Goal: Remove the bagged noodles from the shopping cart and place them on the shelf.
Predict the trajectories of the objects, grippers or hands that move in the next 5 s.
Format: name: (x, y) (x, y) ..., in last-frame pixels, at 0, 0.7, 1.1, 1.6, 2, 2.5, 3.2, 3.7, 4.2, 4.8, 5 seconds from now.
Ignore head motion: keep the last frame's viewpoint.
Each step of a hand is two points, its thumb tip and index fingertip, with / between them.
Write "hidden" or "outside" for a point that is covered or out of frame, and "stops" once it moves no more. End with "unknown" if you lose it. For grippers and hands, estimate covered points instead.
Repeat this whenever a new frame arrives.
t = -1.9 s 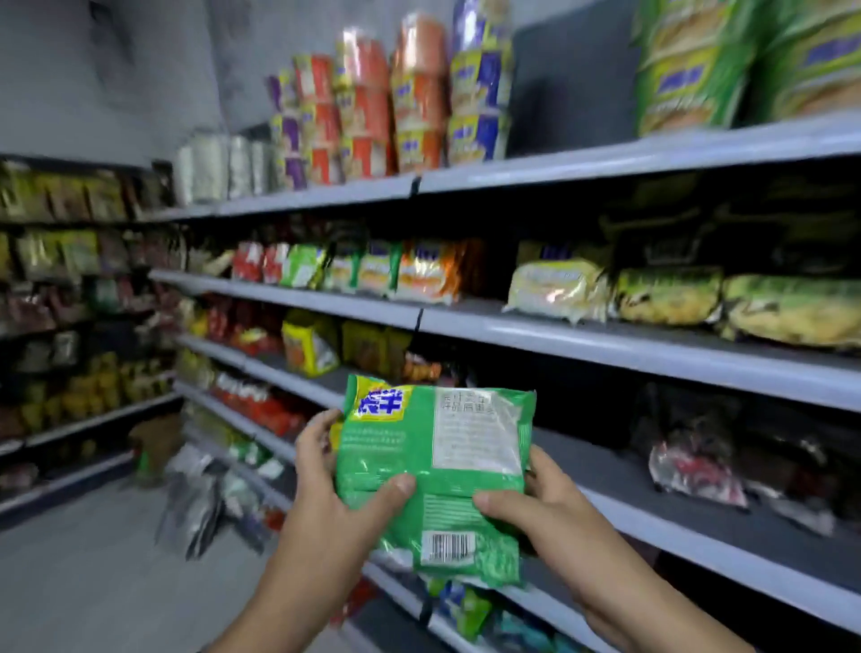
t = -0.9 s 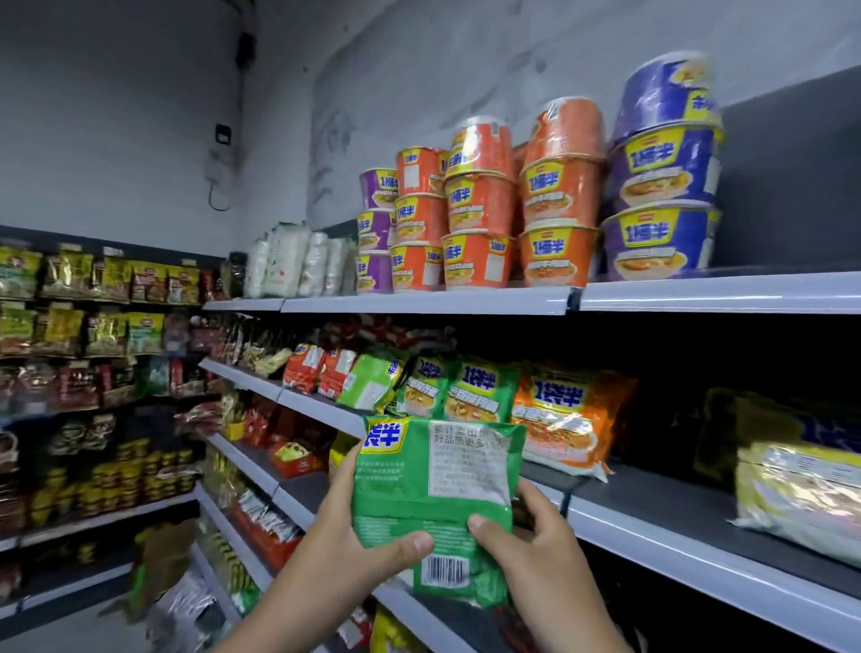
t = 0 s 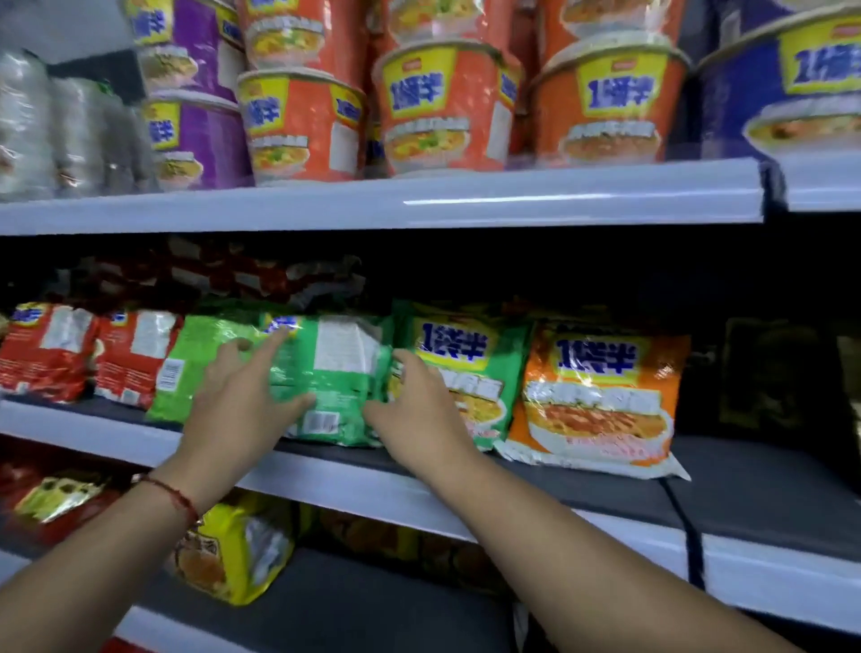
green noodle bag: hidden outside outside hidden outside outside (479, 387) (467, 384) hidden hidden hidden
left hand: (315, 398)/(282, 325) outside outside outside unknown

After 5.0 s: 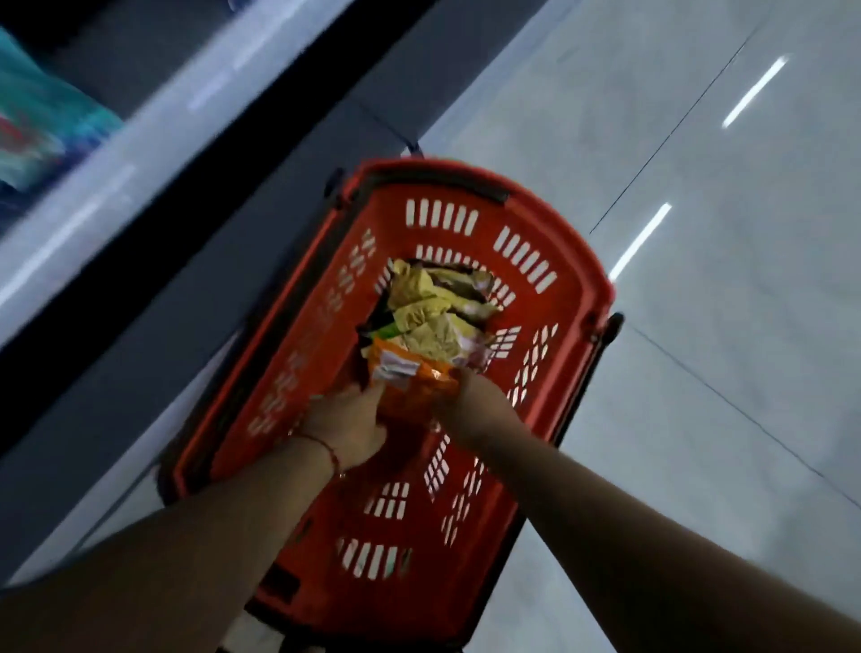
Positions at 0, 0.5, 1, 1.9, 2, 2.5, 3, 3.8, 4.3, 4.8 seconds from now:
orange noodle bag: (410, 381) (398, 387) (382, 205) hidden hidden hidden hidden hidden hidden hidden
left hand: (387, 424)/(385, 392) (405, 409)/(372, 380) unknown
right hand: (427, 395)/(432, 390) (415, 384)/(419, 370) unknown

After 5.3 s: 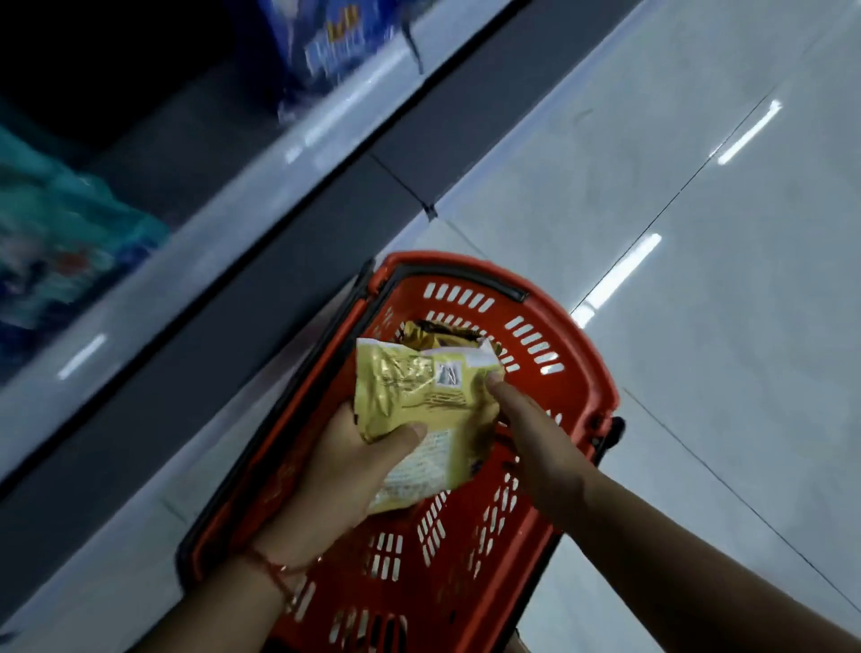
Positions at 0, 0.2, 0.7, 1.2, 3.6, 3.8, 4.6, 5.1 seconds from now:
pale yellow noodle bag: (424, 420) (470, 355) hidden hidden hidden hidden hidden hidden
left hand: (422, 428)/(421, 401) (495, 362)/(455, 282) unknown
right hand: (488, 374)/(470, 385) (651, 258)/(552, 280) unknown

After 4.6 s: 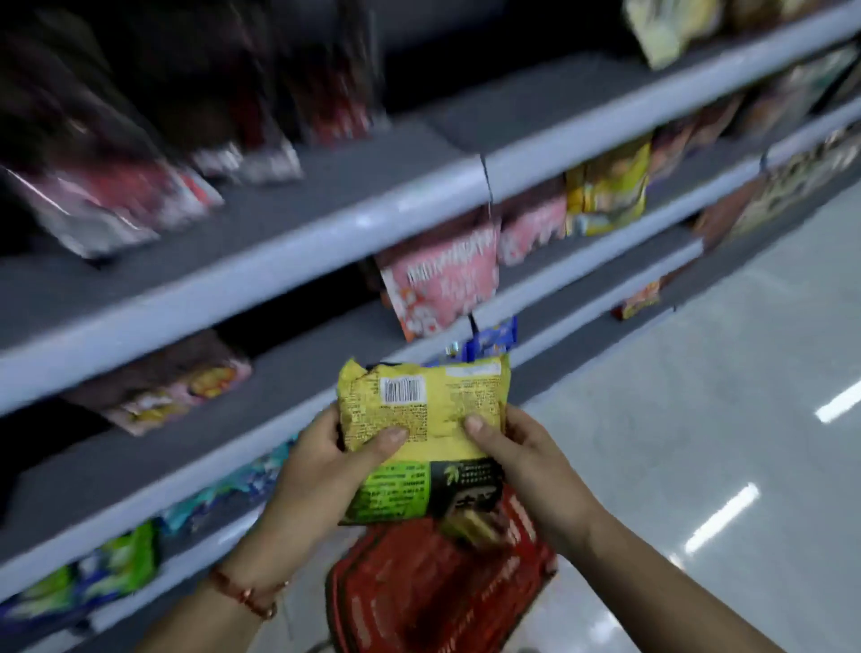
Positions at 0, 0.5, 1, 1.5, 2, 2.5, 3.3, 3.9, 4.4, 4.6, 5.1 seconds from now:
yellow, green and black noodle bag: (468, 521) (468, 521) (468, 521) (468, 521) (468, 521) (468, 521) (466, 548) (436, 433) outside hidden outside

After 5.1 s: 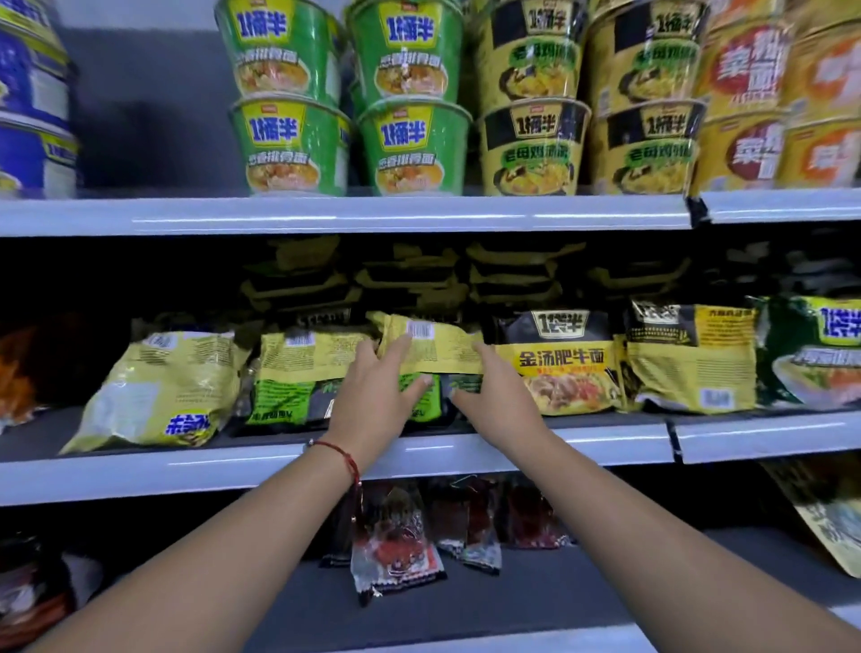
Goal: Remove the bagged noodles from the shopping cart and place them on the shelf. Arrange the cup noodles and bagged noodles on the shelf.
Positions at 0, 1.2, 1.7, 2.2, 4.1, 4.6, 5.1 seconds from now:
yellow and black noodle bag: outside outside outside outside (557, 367) (565, 366) hidden
left hand: (429, 375)/(407, 328) outside outside outside (563, 387)/(519, 319) (582, 408)/(516, 338) outside
right hand: (449, 385)/(472, 337) outside outside outside (596, 374)/(604, 353) (715, 386)/(712, 356) outside

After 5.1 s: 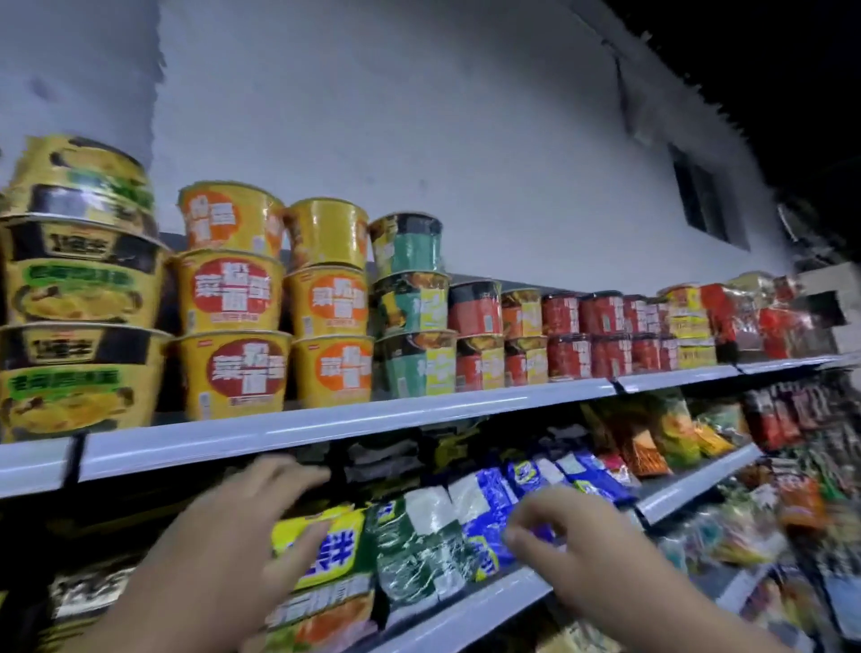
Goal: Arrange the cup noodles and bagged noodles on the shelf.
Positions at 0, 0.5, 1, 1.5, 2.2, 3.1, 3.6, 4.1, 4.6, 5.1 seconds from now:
red noodle cup with yellow label: (476, 308) (487, 314) (460, 306) (464, 305) (459, 308) (457, 302) (466, 307) (461, 313) stops
left hand: (355, 520)/(359, 472) (511, 333)/(502, 301) (510, 298)/(486, 292) (503, 295)/(487, 286) (497, 308)/(477, 293) (486, 296)/(474, 287) (502, 309)/(484, 292) (559, 285)/(539, 263) (533, 295)/(529, 290) (547, 320)/(541, 289)
right hand: (492, 537)/(503, 552) (546, 443)/(545, 440) (505, 345)/(510, 339) (490, 339)/(494, 332) (497, 337)/(497, 334) (488, 349)/(491, 329) (495, 348)/(496, 329) (546, 338)/(543, 325) (537, 353)/(543, 339) (547, 355)/(546, 339)

